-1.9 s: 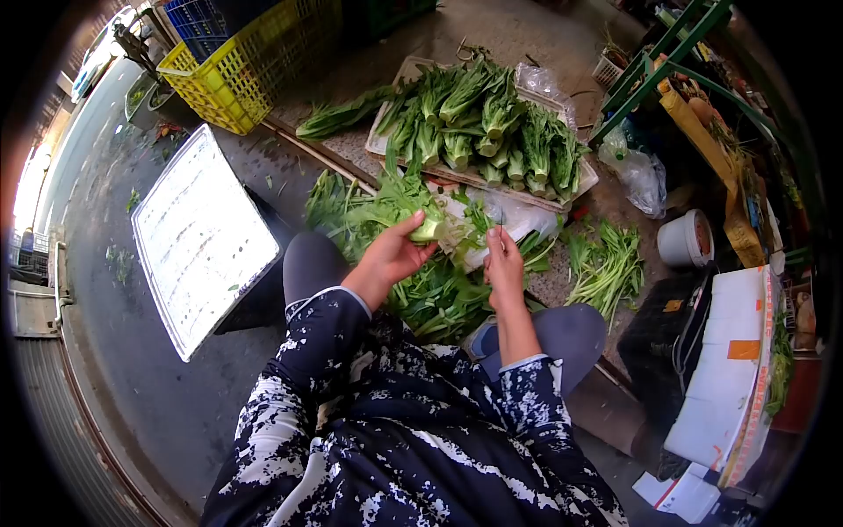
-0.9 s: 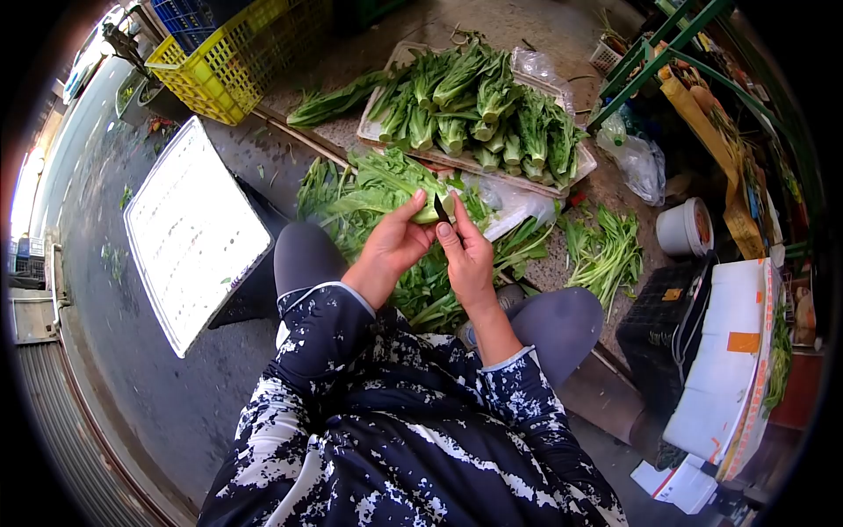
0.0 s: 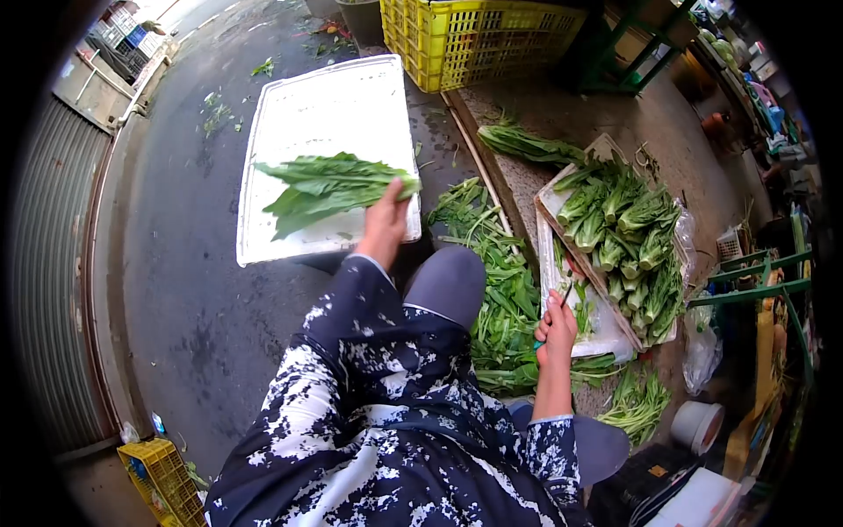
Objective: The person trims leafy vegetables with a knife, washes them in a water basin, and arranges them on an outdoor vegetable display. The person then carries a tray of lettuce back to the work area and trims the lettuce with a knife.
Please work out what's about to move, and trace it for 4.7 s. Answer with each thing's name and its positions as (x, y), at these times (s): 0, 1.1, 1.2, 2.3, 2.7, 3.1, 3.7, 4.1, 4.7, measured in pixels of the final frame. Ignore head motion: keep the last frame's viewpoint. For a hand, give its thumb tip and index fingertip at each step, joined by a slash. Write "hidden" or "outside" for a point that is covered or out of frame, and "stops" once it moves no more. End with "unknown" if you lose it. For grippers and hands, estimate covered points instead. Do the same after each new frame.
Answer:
small knife with teal handle: (561, 303) (540, 209) (529, 202) (544, 205) (548, 266) (566, 271) (573, 269) (583, 284) (576, 313)
green leafy lettuce head: (336, 187) (289, 203) stops
green leafy lettuce head: (529, 145) (529, 145) (529, 145) (503, 205) (507, 211) (523, 208) (522, 212) (524, 212) (540, 188)
left hand: (396, 180)/(396, 179) (359, 223)/(369, 228) (370, 253)/(378, 259) (504, 201)/(522, 216) (541, 201)/(555, 220) (560, 209)/(571, 228) (561, 213)/(571, 226) (558, 211)/(564, 219) (569, 224)/(567, 219)
right hand: (555, 298)/(553, 292) (534, 185)/(528, 188) (525, 164)/(522, 169) (526, 202)/(524, 209) (544, 267)/(572, 250) (562, 270)/(593, 255) (570, 268)/(599, 250) (577, 272)/(594, 251) (594, 288)/(569, 280)

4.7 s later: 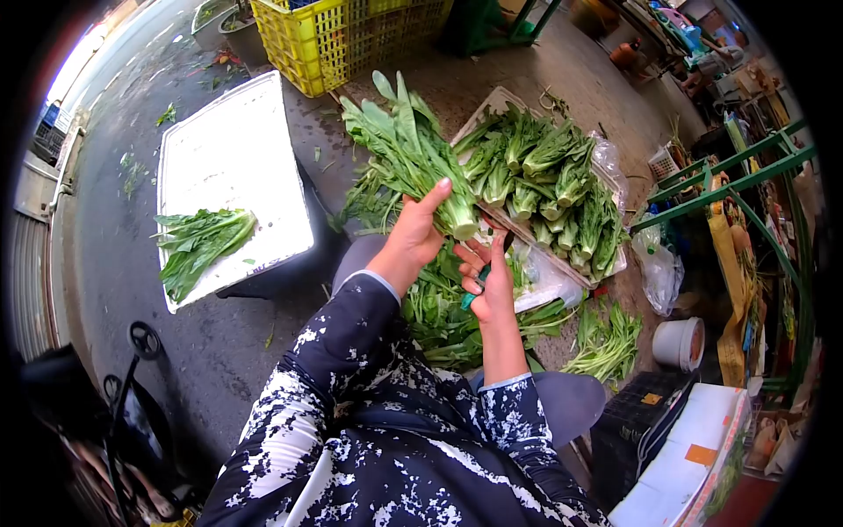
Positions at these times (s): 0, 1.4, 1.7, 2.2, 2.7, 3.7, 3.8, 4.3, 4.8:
small knife with teal handle: (489, 269) (488, 292) (526, 186) (522, 210) (499, 251) (466, 276) (477, 269) (530, 158) (497, 255)
green leafy lettuce head: (415, 155) (192, 192) (195, 202) (198, 200) (198, 200) hidden hidden hidden hidden
green leafy lettuce head: (551, 149) (551, 149) (549, 150) (528, 130) (409, 186) (230, 202) (213, 217) (192, 217) (192, 217)
green leafy lettuce head: hidden hidden hidden hidden (548, 141) hidden hidden (533, 131) (422, 176)
left hand: (447, 181)/(449, 177) (225, 189)/(225, 181) (213, 189)/(215, 191) (338, 176)/(335, 163) (455, 206)/(458, 191) (327, 193)/(331, 192) (281, 206)/(281, 201) (227, 225)/(227, 226) (469, 208)/(471, 201)
right hand: (498, 238)/(473, 238) (479, 278)/(480, 278) (511, 180)/(525, 176) (531, 177)/(539, 171) (493, 249)/(512, 227) (475, 243)/(470, 248) (484, 232)/(484, 232) (520, 161)/(539, 165) (475, 245)/(492, 220)

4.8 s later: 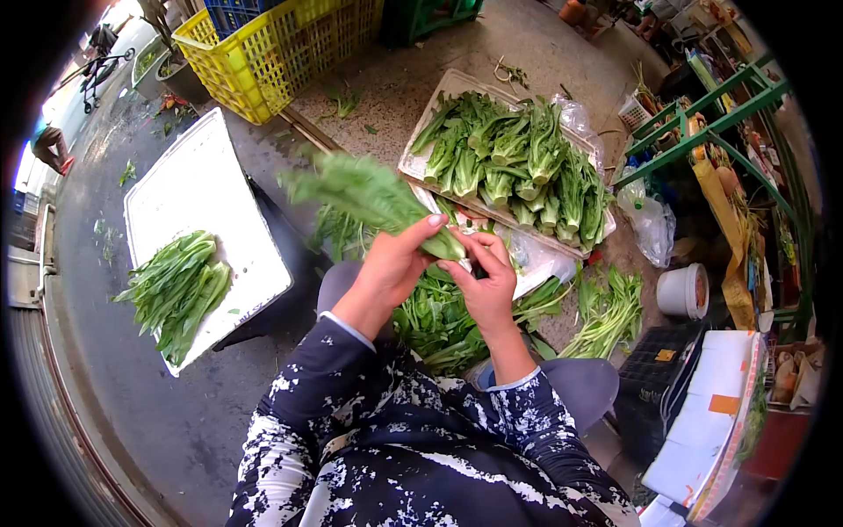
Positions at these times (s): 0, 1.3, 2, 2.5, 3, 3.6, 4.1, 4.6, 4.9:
small knife with teal handle: (474, 265) (463, 271) (416, 290) (452, 289) (524, 181) (547, 204) (542, 267) (489, 247) (492, 254)
green leafy lettuce head: (375, 200) (344, 215) (286, 227) (177, 322) (196, 320) stops
green leafy lettuce head: (545, 145) (545, 145) (545, 145) (544, 142) (543, 138) (555, 141) (440, 196) (422, 215) (416, 217)
left hand: (433, 221)/(437, 209) (429, 251)/(413, 220) (369, 245)/(352, 228) (225, 270)/(225, 273) (214, 316)/(219, 315) (299, 246)/(299, 237) (486, 214)/(487, 212) (451, 210)/(458, 209) (437, 211)/(445, 207)
right hand: (449, 259)/(462, 228) (442, 264)/(444, 256) (406, 261)/(405, 266) (445, 257)/(444, 264) (511, 175)/(516, 179) (553, 168)/(555, 173) (532, 255)/(523, 236) (490, 261)/(505, 227) (488, 258)/(490, 230)

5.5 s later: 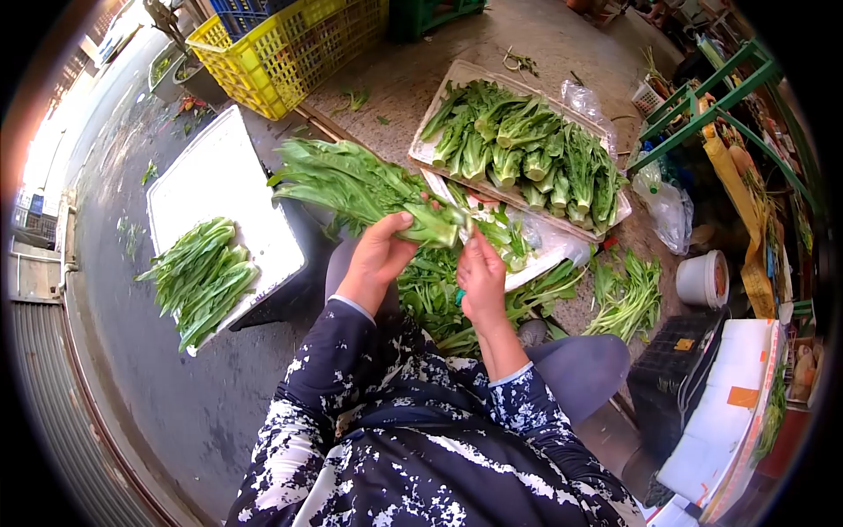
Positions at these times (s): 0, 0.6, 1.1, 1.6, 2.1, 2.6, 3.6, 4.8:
small knife with teal handle: (466, 263) (440, 236) (437, 235) (448, 265) (460, 319) (508, 148) (494, 231) (488, 207)
green leafy lettuce head: (371, 188) (326, 179) (338, 167) (269, 182) (157, 214) (193, 212) (187, 217) (187, 217)
green leafy lettuce head: (543, 150) (543, 150) hidden hidden hidden (513, 120) (412, 175) (373, 186)
left hand: (405, 215)/(419, 196) (392, 219)/(392, 196) (390, 221)/(372, 195) (336, 212)/(326, 192) (196, 180)/(185, 182) (190, 206)/(194, 208) (428, 168)/(437, 168) (396, 178)/(400, 179)
right hand: (472, 242)/(466, 225) (420, 242)/(430, 230) (420, 234)/(422, 229) (443, 238)/(442, 245) (449, 290)/(448, 297) (501, 151)/(516, 138) (497, 201)/(496, 189) (481, 202)/(504, 182)

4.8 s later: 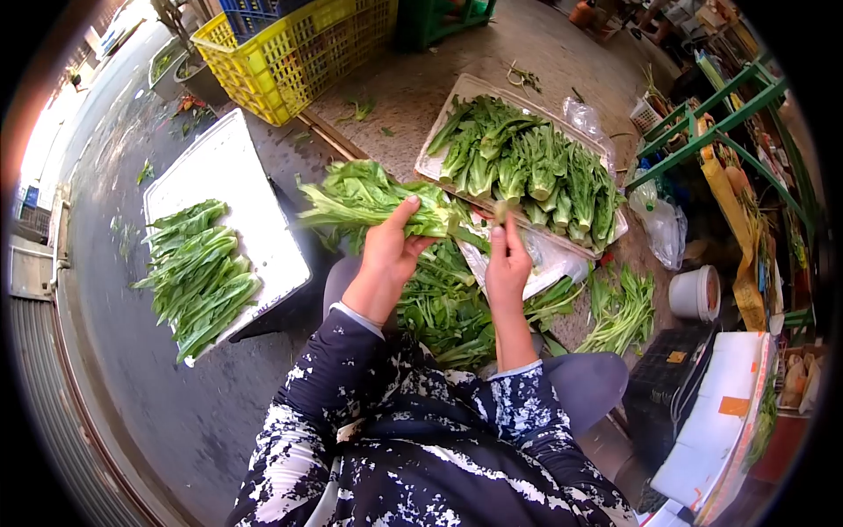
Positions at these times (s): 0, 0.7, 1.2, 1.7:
small knife with teal handle: (503, 231) (447, 261) (398, 253) (466, 268)
green leafy lettuce head: (389, 204) (327, 183) (316, 208) (182, 220)
left hand: (414, 198)/(416, 199) (380, 205)/(371, 191) (332, 208)/(345, 200) (217, 224)/(218, 218)
right hand: (497, 226)/(519, 207) (435, 225)/(431, 232) (393, 251)/(373, 231) (452, 251)/(459, 236)

